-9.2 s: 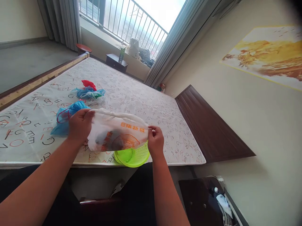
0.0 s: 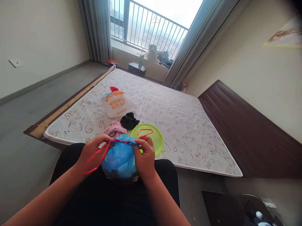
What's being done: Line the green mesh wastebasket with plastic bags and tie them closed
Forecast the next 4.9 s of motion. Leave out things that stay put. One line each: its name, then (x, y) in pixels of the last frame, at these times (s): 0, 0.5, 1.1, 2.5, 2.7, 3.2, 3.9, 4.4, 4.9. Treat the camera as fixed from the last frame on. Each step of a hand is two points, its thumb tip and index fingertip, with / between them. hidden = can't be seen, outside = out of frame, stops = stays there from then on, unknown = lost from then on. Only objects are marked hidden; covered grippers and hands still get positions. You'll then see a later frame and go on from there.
blue bag with red drawstring: (120, 157) (121, 163) (122, 167) (121, 158) (123, 159) (117, 159) (117, 155) (116, 155) (120, 158)
left hand: (115, 143)/(114, 143) (109, 148)/(118, 158) (120, 146)/(120, 157) (119, 145)/(118, 150) (115, 143)/(115, 146) (112, 145)/(111, 144) (110, 139)/(109, 139) (113, 140)/(112, 141) unknown
right hand: (134, 144)/(131, 141) (136, 147)/(137, 146) (139, 151)/(134, 147) (142, 146)/(140, 146) (147, 141)/(146, 142) (148, 139)/(150, 141) (159, 139)/(160, 139) (125, 157)/(127, 140) (134, 151)/(136, 149)

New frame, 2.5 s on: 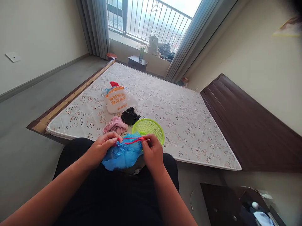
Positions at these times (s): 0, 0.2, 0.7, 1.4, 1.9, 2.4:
blue bag with red drawstring: (123, 152) (124, 152) (119, 153) (119, 149) (117, 149) (122, 151)
left hand: (120, 139)/(120, 144) (116, 137)/(117, 140) (113, 139)/(112, 138) (111, 133)/(111, 133) (114, 134)/(113, 135) unknown
right hand: (143, 140)/(141, 140) (148, 135)/(148, 136) (150, 133)/(151, 135) (160, 133)/(161, 133) (127, 151)/(128, 134) (135, 145)/(137, 143)

